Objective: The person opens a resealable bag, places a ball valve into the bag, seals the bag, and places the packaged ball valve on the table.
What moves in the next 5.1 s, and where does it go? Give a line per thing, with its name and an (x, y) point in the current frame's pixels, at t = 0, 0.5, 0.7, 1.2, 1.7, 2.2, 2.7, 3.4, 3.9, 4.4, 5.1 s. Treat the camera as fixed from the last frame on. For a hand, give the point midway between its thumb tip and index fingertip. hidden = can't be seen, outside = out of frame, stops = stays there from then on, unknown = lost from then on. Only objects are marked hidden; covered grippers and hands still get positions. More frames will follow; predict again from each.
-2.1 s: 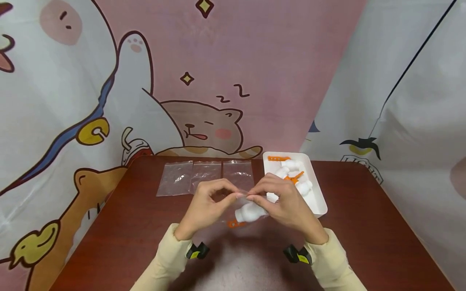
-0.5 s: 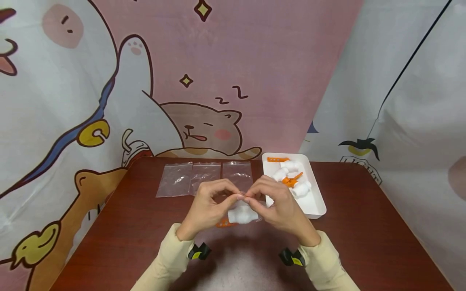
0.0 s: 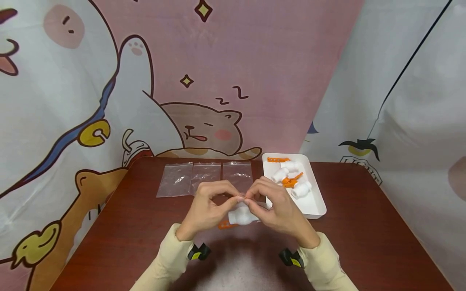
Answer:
left hand: (249, 200) (246, 198) (250, 203) (249, 201) (247, 200) (243, 197) (239, 196) (237, 193) (250, 199) stops
right hand: (250, 202) (254, 203) (253, 206) (256, 203) (257, 204) (262, 204) (266, 204) (272, 204) (262, 204) (254, 203) (257, 205)

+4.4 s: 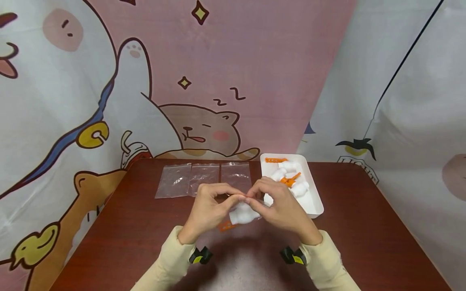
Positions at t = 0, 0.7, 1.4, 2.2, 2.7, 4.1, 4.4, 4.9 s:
clear zip bag containing a ball valve: (242, 215) (244, 217) (242, 213) (244, 213) (247, 215) (207, 226) (192, 234) (169, 240)
left hand: (250, 198) (251, 199) (241, 193) (236, 191) (240, 195) (209, 212) (196, 220) (173, 228)
right hand: (251, 202) (254, 204) (266, 208) (271, 204) (272, 197) (287, 206) (294, 211) (297, 213)

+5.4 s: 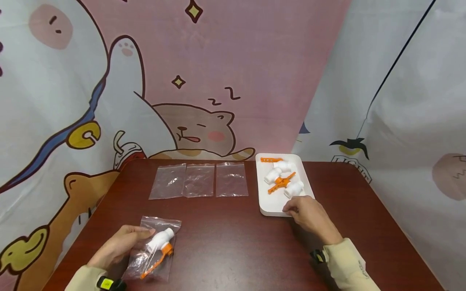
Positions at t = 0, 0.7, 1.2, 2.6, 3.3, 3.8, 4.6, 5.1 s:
left hand: (160, 237) (150, 236) (148, 214) (175, 187) (170, 184) (161, 175) (163, 177) (161, 170)

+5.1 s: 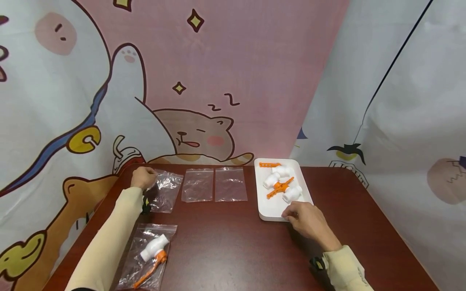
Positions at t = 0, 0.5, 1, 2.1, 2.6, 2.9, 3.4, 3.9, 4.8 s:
clear zip bag: (164, 191) (161, 183) (171, 178) (206, 190) (219, 204) (230, 211) (237, 224) (237, 229) (244, 209)
left hand: (160, 175) (155, 165) (165, 160) (199, 169) (215, 183) (226, 189) (239, 199) (243, 203) (249, 207)
right hand: (291, 219) (291, 218) (292, 218) (292, 218) (287, 216) (275, 206) (259, 203) (256, 214) (248, 215)

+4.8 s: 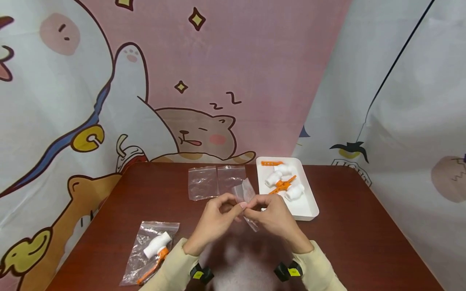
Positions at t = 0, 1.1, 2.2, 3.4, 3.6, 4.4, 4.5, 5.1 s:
clear zip bag: (245, 207) (239, 209) (243, 222) (238, 214) (237, 212) (235, 209) stops
left hand: (250, 205) (235, 204) (230, 230) (232, 214) (232, 211) (230, 208) stops
right hand: (250, 213) (257, 209) (267, 213) (269, 191) (274, 188) (292, 195) stops

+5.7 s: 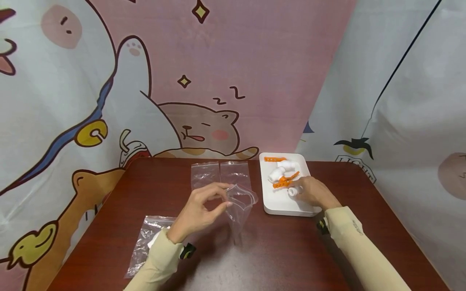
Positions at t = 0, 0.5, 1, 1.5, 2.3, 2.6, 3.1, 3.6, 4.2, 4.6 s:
clear zip bag: (240, 205) (240, 205) (239, 207) (240, 207) (241, 208) (242, 208) (242, 209) (240, 211) (236, 214) (235, 216)
white ball valve with orange handle: (293, 189) (291, 191) (289, 189) (286, 185) (276, 182) (270, 183) (259, 190) (253, 197) (253, 203) (251, 202)
left hand: (234, 204) (234, 204) (234, 205) (235, 205) (236, 207) (237, 207) (240, 207) (240, 207) (243, 207) (245, 208)
right hand: (297, 194) (296, 194) (293, 193) (290, 189) (280, 185) (275, 186) (263, 194) (258, 201) (257, 208) (254, 208)

